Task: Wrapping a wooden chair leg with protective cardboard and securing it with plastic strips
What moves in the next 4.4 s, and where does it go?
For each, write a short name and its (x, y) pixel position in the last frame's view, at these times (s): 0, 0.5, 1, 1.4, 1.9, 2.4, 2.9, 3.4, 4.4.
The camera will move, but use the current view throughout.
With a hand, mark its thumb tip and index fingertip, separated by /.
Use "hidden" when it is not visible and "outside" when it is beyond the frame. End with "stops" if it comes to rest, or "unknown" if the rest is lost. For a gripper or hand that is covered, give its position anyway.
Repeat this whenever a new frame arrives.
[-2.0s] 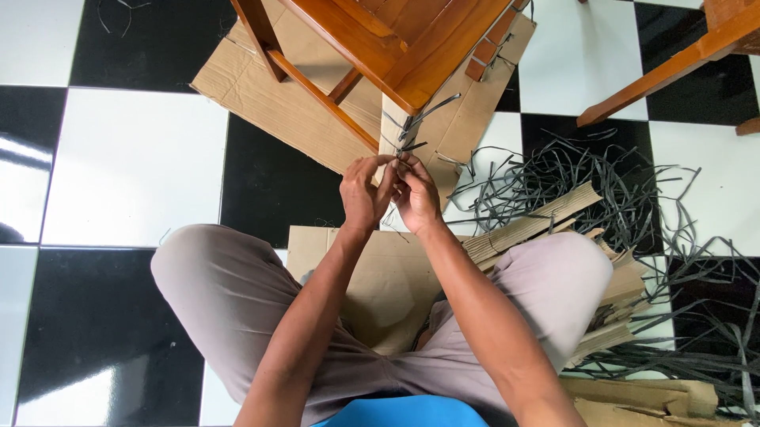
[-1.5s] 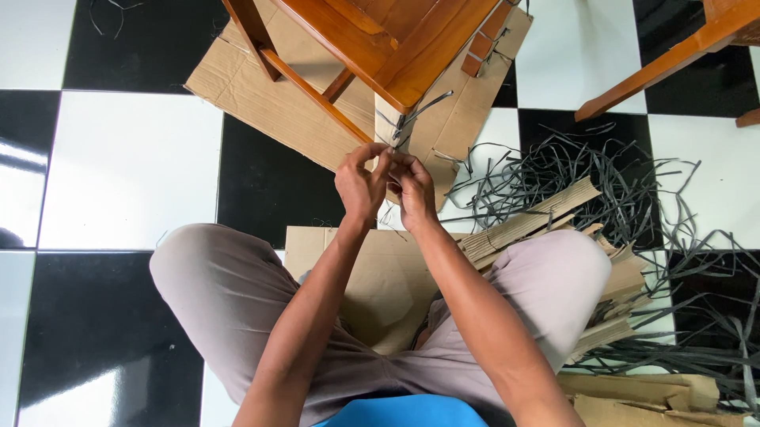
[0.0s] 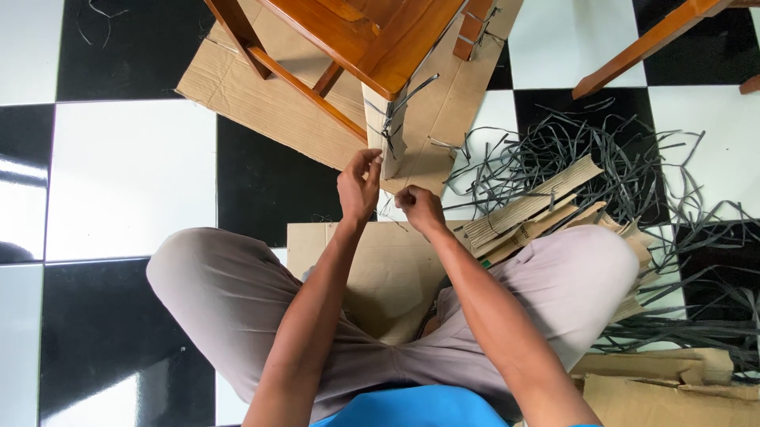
black plastic strip: hidden (442, 203) (432, 213) (392, 204) (388, 200) (399, 209) (399, 122) (365, 130) (388, 182)
left hand: (380, 158)/(381, 153) (398, 224)/(401, 220) (402, 215)/(403, 214) (388, 190)/(388, 195) (385, 185)/(383, 196) (349, 150)/(354, 154) (357, 124)/(361, 92) (358, 126)/(360, 120) (381, 171)/(380, 173)
right hand: (398, 202)/(397, 202) (459, 199)/(463, 193) (445, 199)/(438, 191) (396, 224)/(393, 226) (391, 211)/(392, 200) (441, 174)/(439, 168) (398, 117)/(398, 109) (405, 121)/(400, 119) (391, 184)/(393, 179)

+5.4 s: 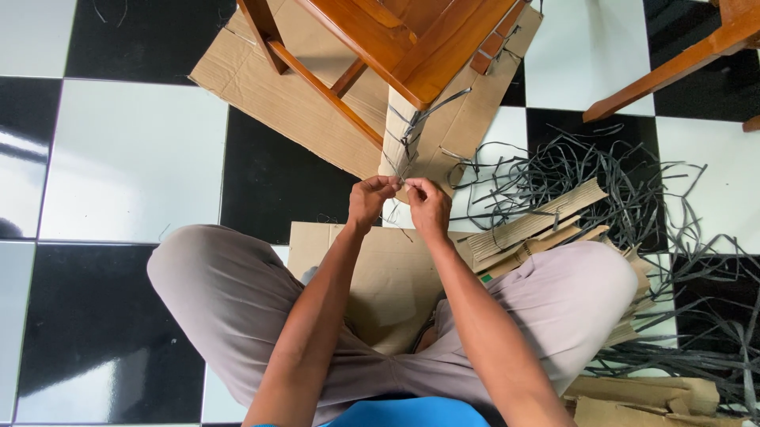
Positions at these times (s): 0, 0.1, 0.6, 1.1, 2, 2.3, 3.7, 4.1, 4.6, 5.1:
black plastic strip: (401, 181) (400, 181) (396, 178) (393, 173) stops
left hand: (400, 186)/(398, 181) (401, 191)/(397, 181) (393, 177)/(394, 180) (371, 161)/(392, 173) (382, 181)/(379, 183) (373, 170)/(370, 176) (391, 172)/(393, 180) (390, 177)/(389, 177) stops
right hand: (409, 189)/(406, 184) (408, 185)/(404, 181) (403, 183)/(399, 179) (400, 181)/(403, 177) (415, 171)/(413, 168) (415, 170)/(414, 167) (400, 183)/(396, 176) (394, 182)/(392, 178) (396, 178)/(398, 177) (396, 177)/(397, 170)

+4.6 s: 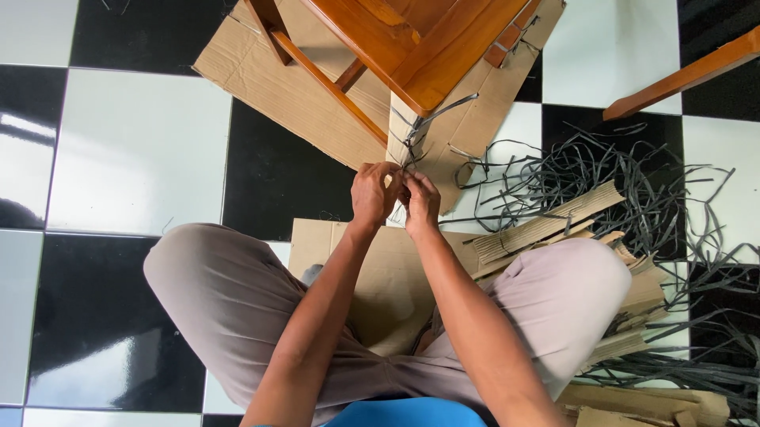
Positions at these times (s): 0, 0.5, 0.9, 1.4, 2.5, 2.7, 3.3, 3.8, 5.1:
black plastic strip: hidden hidden hidden hidden hidden hidden (444, 219) (446, 227) (395, 200)
left hand: (398, 176)/(399, 174) (402, 175)/(399, 177) (400, 172)/(398, 168) (396, 165)/(394, 164) (406, 164)/(401, 161) (401, 161)/(399, 156) (401, 214)/(402, 213) (399, 224)/(402, 221) (378, 183)/(380, 185)
right hand: (403, 173)/(405, 172) (403, 173)/(405, 165) (400, 174)/(398, 170) (396, 176)/(398, 173) (396, 186)/(396, 185) (399, 195)/(397, 198) (442, 219)/(445, 211) (463, 218)/(468, 217) (412, 214)/(413, 216)

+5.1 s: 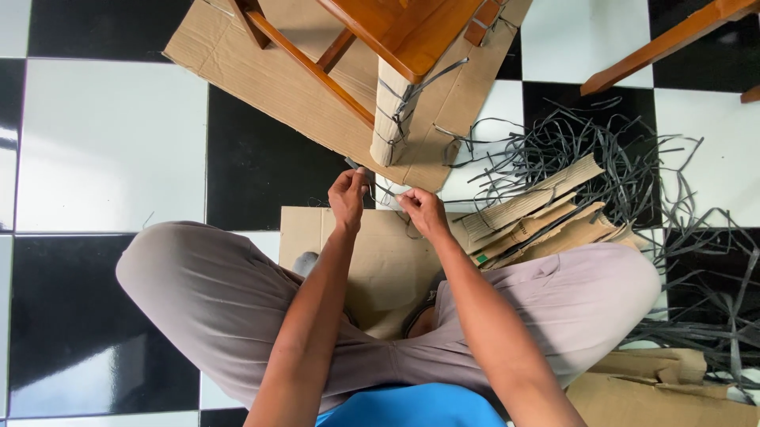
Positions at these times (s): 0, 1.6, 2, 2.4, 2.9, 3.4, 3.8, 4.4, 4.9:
black plastic strip: (380, 186) (372, 155) (365, 150) (357, 144) (370, 155) (382, 174) (382, 182) (385, 179) (386, 176)
left hand: (361, 170)/(364, 172) (367, 148)/(370, 146) (361, 144)/(355, 119) (357, 137)/(356, 137) (365, 165)/(363, 168) (383, 177)/(382, 179) (384, 180)/(384, 185) (389, 190)/(390, 190) (384, 193)/(384, 184)
right hand: (398, 199)/(399, 201) (408, 154)/(410, 160) (417, 147)/(403, 148) (423, 140)/(418, 142) (416, 161)/(416, 159) (391, 195)/(388, 197) (381, 206)/(382, 208) (387, 180)/(389, 177) (392, 175)/(391, 172)

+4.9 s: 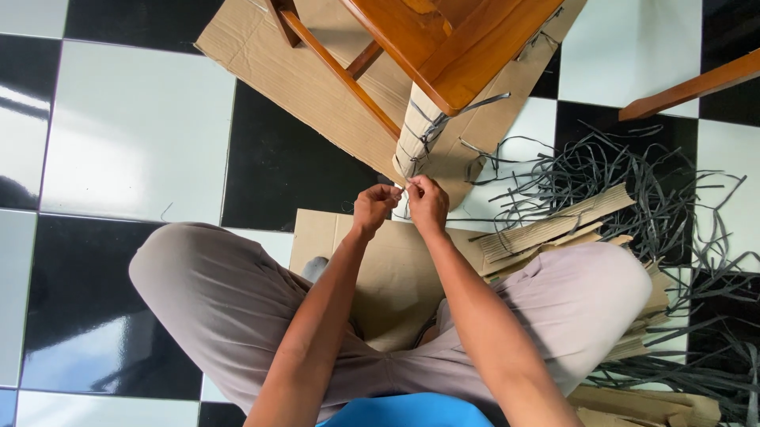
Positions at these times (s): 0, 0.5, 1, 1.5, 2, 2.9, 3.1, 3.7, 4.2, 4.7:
left hand: (398, 203)/(400, 193) (395, 184)/(396, 190) (392, 179)/(399, 178) (397, 194)/(400, 181) (399, 190)/(389, 198) (385, 169)/(380, 178) (383, 166)/(379, 175) (395, 198)/(394, 204) (407, 193)/(400, 201) (397, 179)/(397, 181)

